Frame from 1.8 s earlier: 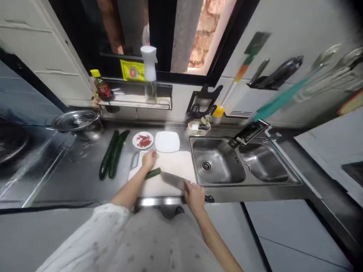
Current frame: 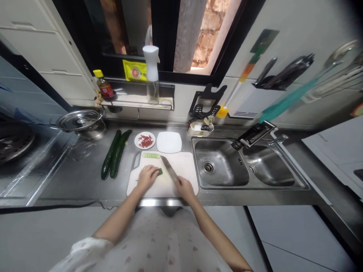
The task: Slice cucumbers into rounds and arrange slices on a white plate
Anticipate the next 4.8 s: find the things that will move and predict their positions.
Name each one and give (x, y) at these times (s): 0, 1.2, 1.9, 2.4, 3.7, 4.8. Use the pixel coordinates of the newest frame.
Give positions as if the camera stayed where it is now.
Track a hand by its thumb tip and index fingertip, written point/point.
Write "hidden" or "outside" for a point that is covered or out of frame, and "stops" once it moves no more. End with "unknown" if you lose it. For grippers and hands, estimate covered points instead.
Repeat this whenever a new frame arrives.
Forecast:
kitchen knife: (171, 171) (165, 171) (163, 170) (164, 174) (165, 178) (165, 179)
right hand: (176, 179)/(174, 180) (169, 181)/(168, 181) (168, 179)/(167, 178) (170, 185)/(168, 184) (170, 188)/(169, 188) (170, 189)/(169, 189)

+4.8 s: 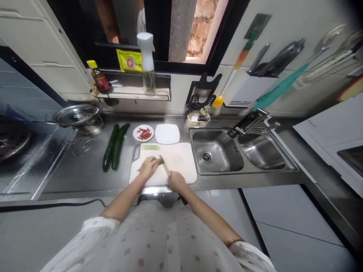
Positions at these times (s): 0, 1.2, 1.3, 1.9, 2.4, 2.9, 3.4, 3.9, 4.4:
right hand: (171, 176)/(170, 177) (170, 175)/(169, 175) (170, 175)/(169, 175) (167, 170)/(166, 169) (171, 178)/(170, 177) (168, 170)/(167, 170) (171, 177)/(170, 177) (171, 177)/(170, 177) (169, 172)/(167, 172)

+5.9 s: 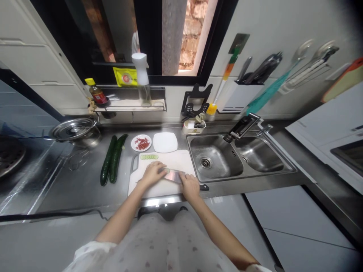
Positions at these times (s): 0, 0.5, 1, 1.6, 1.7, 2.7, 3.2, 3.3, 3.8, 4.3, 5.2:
kitchen knife: (175, 177) (176, 179) (178, 178) (178, 173) (178, 173) (178, 167) (177, 169) (178, 168) (178, 167) (177, 168) (175, 168)
short cut cucumber: (151, 171) (151, 171) (151, 171) (151, 171) (151, 171) (151, 172) (135, 163) (130, 162) (127, 163) (127, 164) (127, 168)
round cucumber slice: (166, 170) (166, 168) (158, 157) stops
left hand: (167, 170)/(167, 167) (165, 168)/(165, 167) (154, 157)/(156, 156) (156, 157)/(156, 156) (156, 157)/(157, 157) (152, 178)/(155, 170) (140, 167)/(136, 162) (134, 165)/(130, 162) (131, 165)/(127, 162) (131, 165)/(127, 163) (156, 158)/(157, 156)
right hand: (182, 180)/(180, 173) (185, 186)/(183, 177) (188, 186)/(186, 180) (186, 180)/(184, 177) (185, 180)/(184, 176) (183, 176)/(183, 179) stops

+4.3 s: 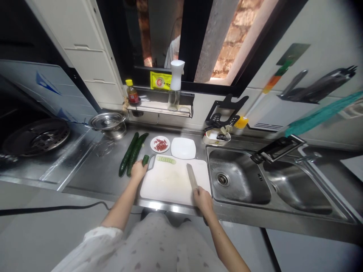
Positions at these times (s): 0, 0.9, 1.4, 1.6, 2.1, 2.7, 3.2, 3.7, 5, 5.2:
kitchen knife: (192, 178) (189, 178) (190, 178) (189, 178) (188, 180) (178, 187) stops
round cucumber slice: (174, 162) (173, 162) (173, 163) (169, 169) (167, 175) stops
left hand: (147, 164)/(143, 161) (172, 163)/(173, 161) (170, 163)/(172, 161) (166, 168)/(167, 166) (164, 177)/(165, 174) (167, 175)/(165, 172) (163, 175)/(165, 173) stops
right hand: (196, 189)/(196, 192) (195, 190)/(194, 191) (195, 190)/(194, 191) (194, 190)/(194, 191) (193, 191)/(193, 192) (186, 198)/(186, 198) (186, 198)/(185, 198) (187, 198)/(184, 196) stops

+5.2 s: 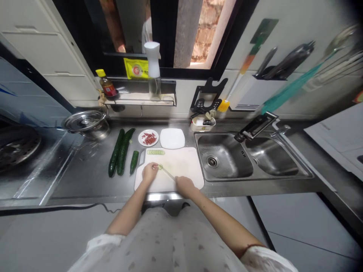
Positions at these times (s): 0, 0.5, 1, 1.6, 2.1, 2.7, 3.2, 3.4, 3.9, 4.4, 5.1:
kitchen knife: (170, 175) (169, 174) (170, 175) (169, 172) (172, 175) (180, 170) stops
round cucumber slice: (161, 167) (160, 167) (161, 167) (160, 166) (160, 167) (161, 167) (150, 158) (151, 158) hidden hidden hidden
left hand: (156, 167)/(157, 165) (156, 167)/(157, 165) (156, 167)/(157, 165) (156, 167)/(157, 165) (157, 167)/(158, 163) (159, 166)/(159, 166) (149, 158)/(150, 158) (147, 157)/(149, 158) (151, 158)/(152, 155) (162, 153)/(163, 150) (161, 153)/(162, 153)
right hand: (180, 184)/(177, 182) (179, 183)/(176, 182) (180, 185)/(178, 184) (179, 179)/(177, 179) (185, 184)/(182, 183) (188, 180)/(187, 182) (188, 178)/(187, 180) stops

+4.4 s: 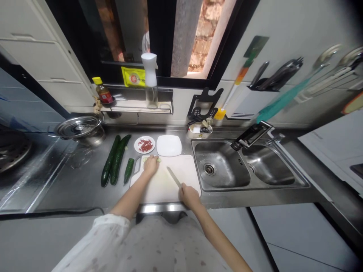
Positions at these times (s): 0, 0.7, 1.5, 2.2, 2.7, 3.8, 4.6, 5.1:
kitchen knife: (175, 178) (175, 178) (172, 181) (170, 186) (169, 185) (168, 184) stops
round cucumber slice: (159, 159) (159, 161) (160, 174) stops
left hand: (158, 161)/(159, 158) (157, 161)/(158, 161) (155, 174)/(155, 170) stops
right hand: (183, 189)/(182, 188) (183, 188)/(182, 188) (181, 192)/(181, 191) (179, 196)/(178, 194) (179, 196)/(176, 193) (177, 193)/(174, 191) (178, 192)/(175, 190) (177, 186)/(175, 187)

